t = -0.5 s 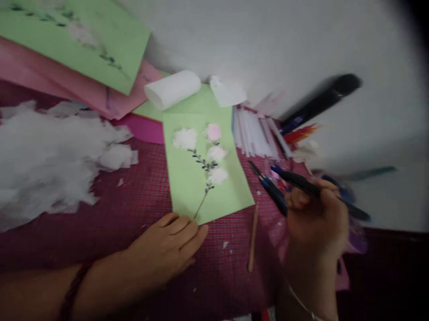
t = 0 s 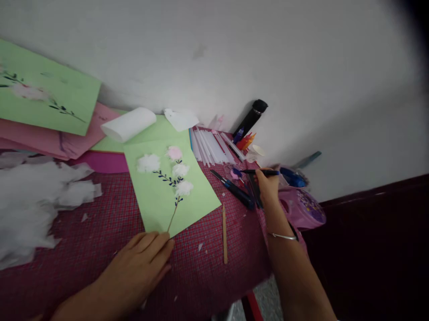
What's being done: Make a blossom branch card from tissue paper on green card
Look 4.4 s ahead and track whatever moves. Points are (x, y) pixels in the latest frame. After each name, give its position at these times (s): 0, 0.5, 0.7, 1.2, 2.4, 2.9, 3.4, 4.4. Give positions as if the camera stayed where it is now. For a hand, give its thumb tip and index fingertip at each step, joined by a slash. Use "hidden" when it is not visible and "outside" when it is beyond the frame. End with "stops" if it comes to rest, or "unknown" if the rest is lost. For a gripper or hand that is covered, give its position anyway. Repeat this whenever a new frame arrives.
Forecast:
black brush pen: (260, 172) (229, 188) (213, 197) (212, 201) (210, 200) (209, 201) (212, 206) (213, 206)
left hand: (169, 251)/(176, 245) (172, 258)/(165, 259) (169, 260)/(169, 255) stops

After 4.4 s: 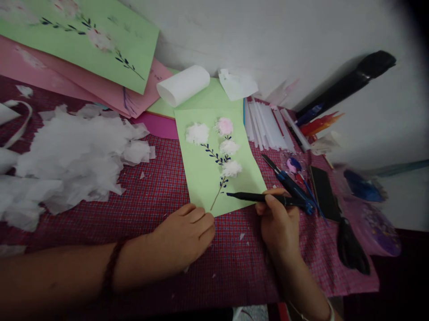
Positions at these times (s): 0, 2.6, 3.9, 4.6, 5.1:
black brush pen: (265, 199) hidden (256, 204) (263, 200) (260, 200)
left hand: (206, 238)/(207, 233) (207, 237)/(206, 232) (213, 249)/(207, 232) (212, 244)/(208, 231) (213, 243)/(209, 231)

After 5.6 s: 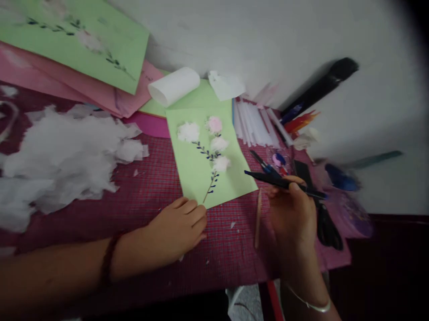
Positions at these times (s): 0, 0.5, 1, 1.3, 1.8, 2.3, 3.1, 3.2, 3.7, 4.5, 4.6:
black brush pen: (285, 184) (315, 165) (289, 163) (238, 168) (237, 171) (235, 173) (241, 172) (239, 172) (238, 172) (243, 176) (241, 176)
right hand: (291, 183)/(289, 179) (311, 163)/(313, 162) (292, 159)/(288, 162) (239, 163)/(238, 165) (237, 168)/(235, 169) (234, 170)/(233, 170) (240, 168)/(239, 170) (240, 169)/(238, 170) (238, 169)/(236, 170) (242, 172)/(240, 173) (238, 173)/(237, 174)

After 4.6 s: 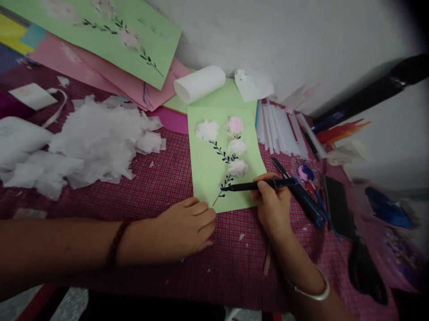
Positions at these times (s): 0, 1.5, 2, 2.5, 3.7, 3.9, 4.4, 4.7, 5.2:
black brush pen: (260, 185) (367, 175) (363, 184) hidden (262, 192) (262, 197) (273, 186) (272, 187) (297, 186)
green card with tissue blossom branch: (225, 157) (225, 157) (225, 157) (225, 157) (225, 157) (225, 157) (225, 157) (229, 163) (230, 138)
left hand: (210, 238)/(209, 226) (208, 235)/(207, 232) (202, 228)/(206, 229) (205, 250)/(206, 232) (197, 255)/(207, 232) (198, 255)/(207, 232) (205, 206)/(210, 192) (195, 153)/(193, 142) (210, 147)/(212, 150)
right hand: (258, 181)/(256, 182) (352, 175)/(343, 174) (361, 181)/(365, 181) unknown

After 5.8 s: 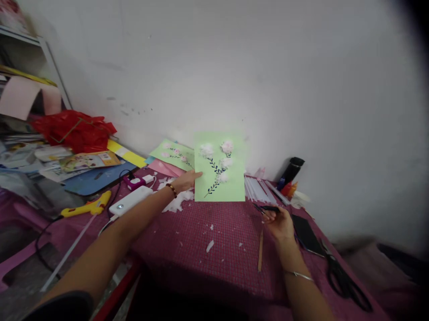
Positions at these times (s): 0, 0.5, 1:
black brush pen: (269, 209) (265, 201) (266, 209)
green card with tissue blossom branch: (219, 169) (221, 181) (231, 180)
left hand: (204, 174)/(207, 174) (205, 183)/(207, 184) (219, 182)/(222, 182)
right hand: (277, 206)/(276, 208) (271, 200)/(270, 203) (270, 209)/(270, 216)

